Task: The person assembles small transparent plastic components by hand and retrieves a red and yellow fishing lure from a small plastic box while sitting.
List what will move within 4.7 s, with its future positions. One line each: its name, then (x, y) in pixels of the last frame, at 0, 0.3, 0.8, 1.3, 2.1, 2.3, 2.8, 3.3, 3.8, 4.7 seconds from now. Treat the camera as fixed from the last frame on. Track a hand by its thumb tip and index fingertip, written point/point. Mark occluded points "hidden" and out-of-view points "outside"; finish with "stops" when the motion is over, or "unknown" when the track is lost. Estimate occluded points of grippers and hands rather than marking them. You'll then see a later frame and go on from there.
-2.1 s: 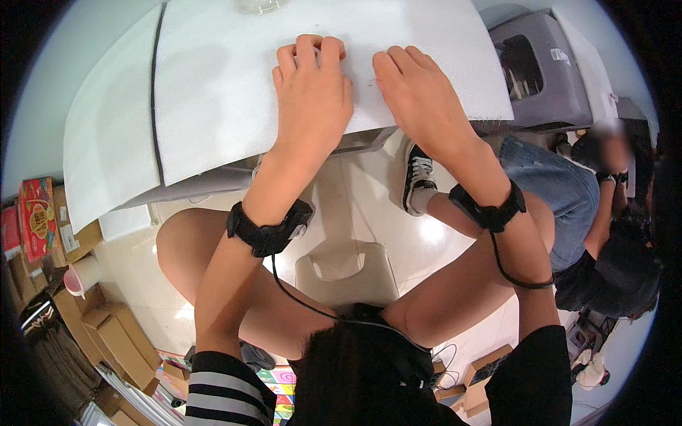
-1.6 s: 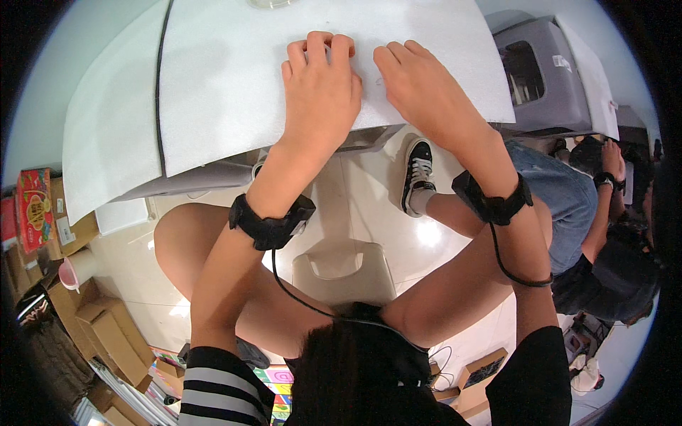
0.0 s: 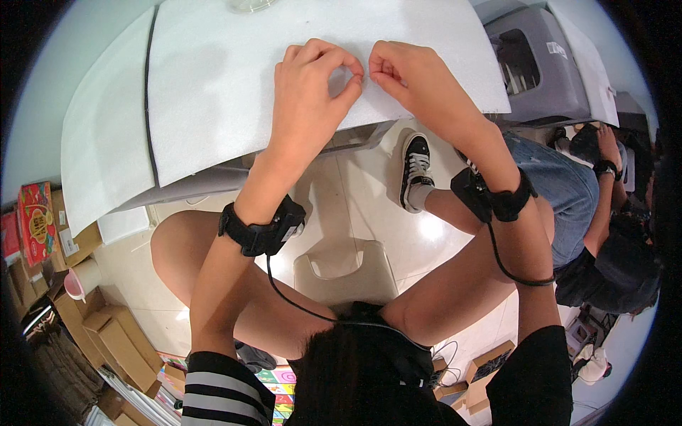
small thin metal pin: hidden hidden hidden hidden (385, 76) (421, 67) (423, 63) (376, 36) (342, 48) (334, 51)
left hand: (352, 81)/(353, 73) (355, 79)/(355, 70) (351, 78)/(351, 70) (350, 80)/(351, 72) (344, 81)/(344, 74) (343, 83)/(345, 77) (340, 86)/(365, 83) (351, 66)/(359, 59) (334, 48)/(336, 52) (325, 52)/(334, 60)
right hand: (375, 73)/(380, 71) (377, 73)/(383, 68) (384, 75)/(369, 61) (395, 77)/(381, 62) (406, 82)/(394, 66) (431, 69)/(425, 55) (428, 67)/(431, 62) (374, 49)/(382, 52) (340, 55)/(352, 57) (343, 54)/(350, 49)

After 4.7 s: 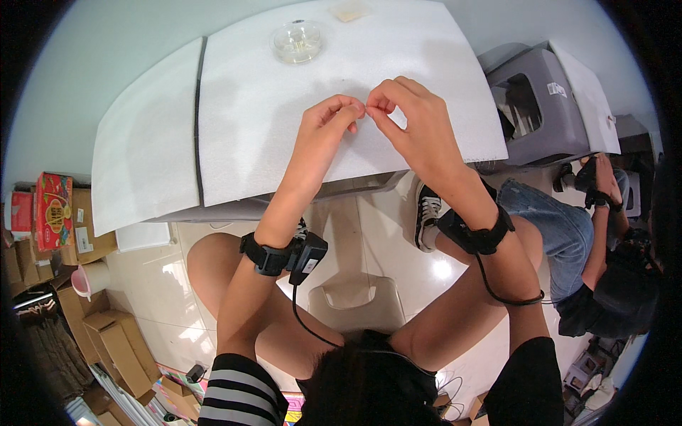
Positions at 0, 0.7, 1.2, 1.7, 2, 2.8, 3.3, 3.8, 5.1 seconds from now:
clear plastic box with red label: (347, 11) (349, 32) (351, 47) (342, 59) (346, 57) (349, 65) (358, 63) (362, 70) (373, 81)
small thin metal pin: (365, 108) (407, 71) (453, 45) (426, 50) (389, 68) (368, 79) (375, 76) (373, 77) (392, 67)
left hand: (358, 108)/(365, 115) (351, 29)/(354, 10) (345, 46)/(349, 32) (351, 101)/(347, 29) (351, 88)/(341, 26) (356, 79)/(357, 57) (368, 75)/(372, 69) (366, 78)/(364, 76) (383, 74)/(384, 65)
right hand: (373, 111)/(380, 107) (416, 81)/(425, 76) (458, 55)/(456, 59) (421, 63)/(421, 74) (389, 78)/(387, 89) (371, 85)/(385, 88) (374, 84)/(389, 90) (375, 84)/(390, 89) (397, 80)/(407, 73)

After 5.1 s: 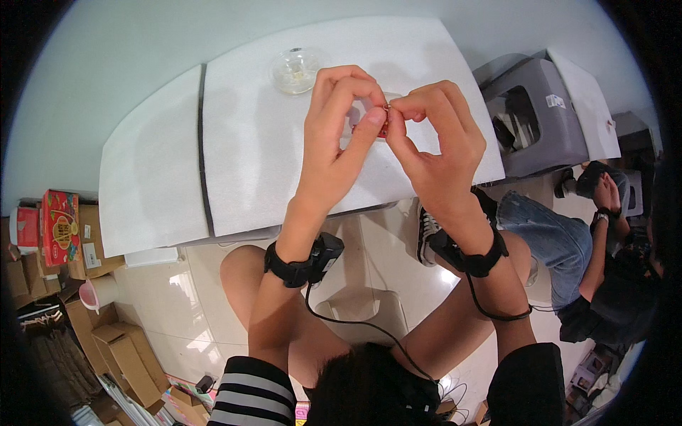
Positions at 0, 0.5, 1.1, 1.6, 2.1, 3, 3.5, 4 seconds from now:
small thin metal pin: (388, 106) (375, 102) (374, 111) (375, 109) (373, 107) (375, 108) (376, 108) (381, 102)
left hand: (380, 114)/(381, 104) (365, 106)/(366, 103) (365, 118)/(371, 96) (365, 111)/(370, 103) (365, 108)/(368, 104) (367, 106)/(369, 103) (367, 108)/(369, 105) (352, 96)/(355, 107)
right hand: (394, 118)/(403, 114) (386, 112)/(391, 103) (383, 116)/(390, 107) (382, 114)/(393, 106) (379, 113)/(384, 110) (381, 110)/(388, 107) (381, 110)/(388, 108) (387, 109)/(395, 106)

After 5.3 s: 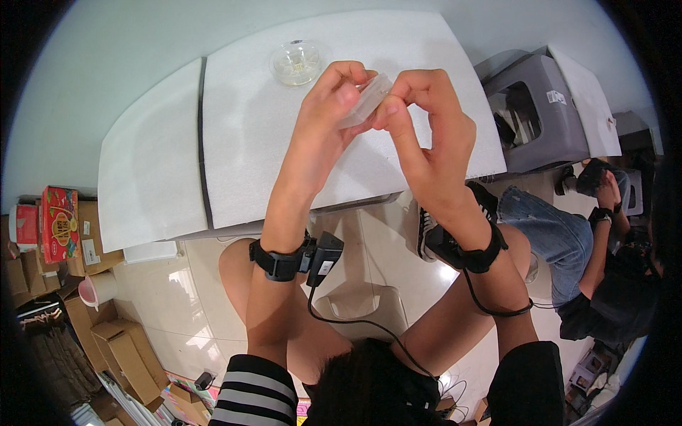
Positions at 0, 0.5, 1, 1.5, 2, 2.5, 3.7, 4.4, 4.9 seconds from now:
clear plastic box with red label: (363, 102) (352, 93) (353, 106) (346, 107) (339, 106) (340, 105) (363, 122) (375, 122) (375, 126)
small thin metal pin: hidden (391, 82) (373, 101) (365, 108) (360, 103) (364, 102) (389, 118) hidden hidden
left hand: (346, 76)/(367, 78) (320, 59)/(371, 83) (325, 59)/(367, 90) (326, 70)/(354, 84) (325, 70)/(351, 87) (324, 66)/(342, 102) (383, 104)/(363, 97) (379, 99)/(376, 95) (406, 161)/(386, 99)
right hand: (386, 103)/(393, 96) (394, 89)/(402, 90) (380, 104)/(383, 97) (370, 116)/(372, 105) (370, 115)/(369, 103) (378, 110)/(382, 109) (393, 129)/(397, 131) (406, 133)/(413, 131) (403, 140)/(411, 128)

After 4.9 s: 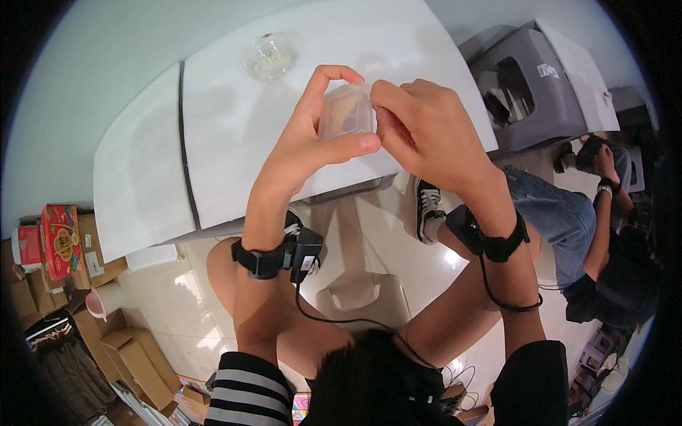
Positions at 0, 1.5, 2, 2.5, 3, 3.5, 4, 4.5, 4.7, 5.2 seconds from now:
clear plastic box with red label: (346, 112) (336, 103) (337, 107) (336, 99) (343, 89) (345, 104) (344, 100) (356, 94) (343, 103) (305, 104)
small thin metal pin: hidden (365, 91) (361, 95) (360, 93) (358, 90) (362, 86) (366, 81) (375, 61) hidden hidden
left hand: (381, 145)/(358, 82) (360, 119)/(358, 75) (310, 75)/(359, 81) (316, 80)/(352, 78) (337, 86)/(355, 75) (318, 79)/(359, 77) (303, 79)/(357, 71) (375, 122)/(355, 68) (370, 122)/(347, 74) (330, 112)/(298, 78)
right hand: (380, 123)/(386, 110) (364, 113)/(381, 113) (365, 112)/(379, 112) (347, 116)/(360, 118) (353, 106)/(361, 106) (363, 106)/(381, 114) (363, 99)/(383, 109) (380, 79)/(389, 91) (378, 93)/(385, 103) (371, 132)/(386, 133)

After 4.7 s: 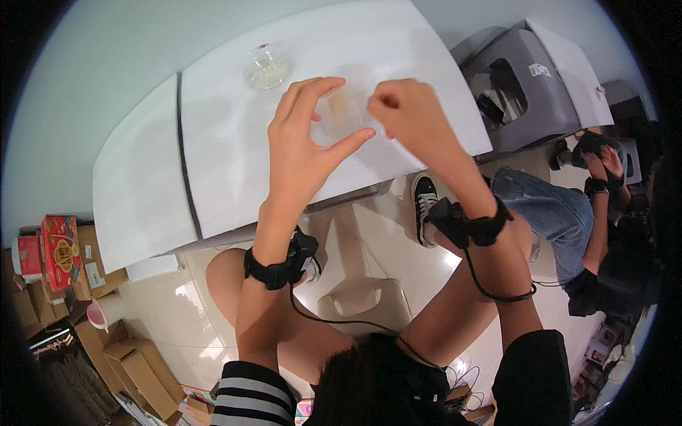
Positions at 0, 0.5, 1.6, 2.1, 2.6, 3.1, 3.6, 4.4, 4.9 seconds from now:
clear plastic box with red label: (341, 111) (304, 112) (347, 132) (317, 106) (338, 104) (354, 103) (357, 79) (318, 89) (325, 84)
left hand: (368, 128)/(345, 82) (328, 119)/(296, 87) (369, 161)/(347, 107) (297, 135)/(256, 95) (304, 118)/(297, 95) (368, 120)/(337, 80) (355, 91)/(340, 59) (301, 91)/(297, 97) (306, 86)/(304, 94)
right hand: (374, 100)/(382, 110) (368, 138)/(383, 139) (367, 138)/(366, 139) (365, 95)/(349, 112) (372, 102)/(359, 112) (378, 122)/(369, 118) (379, 100)/(370, 71) (378, 133)/(383, 132) (381, 137)/(381, 133)

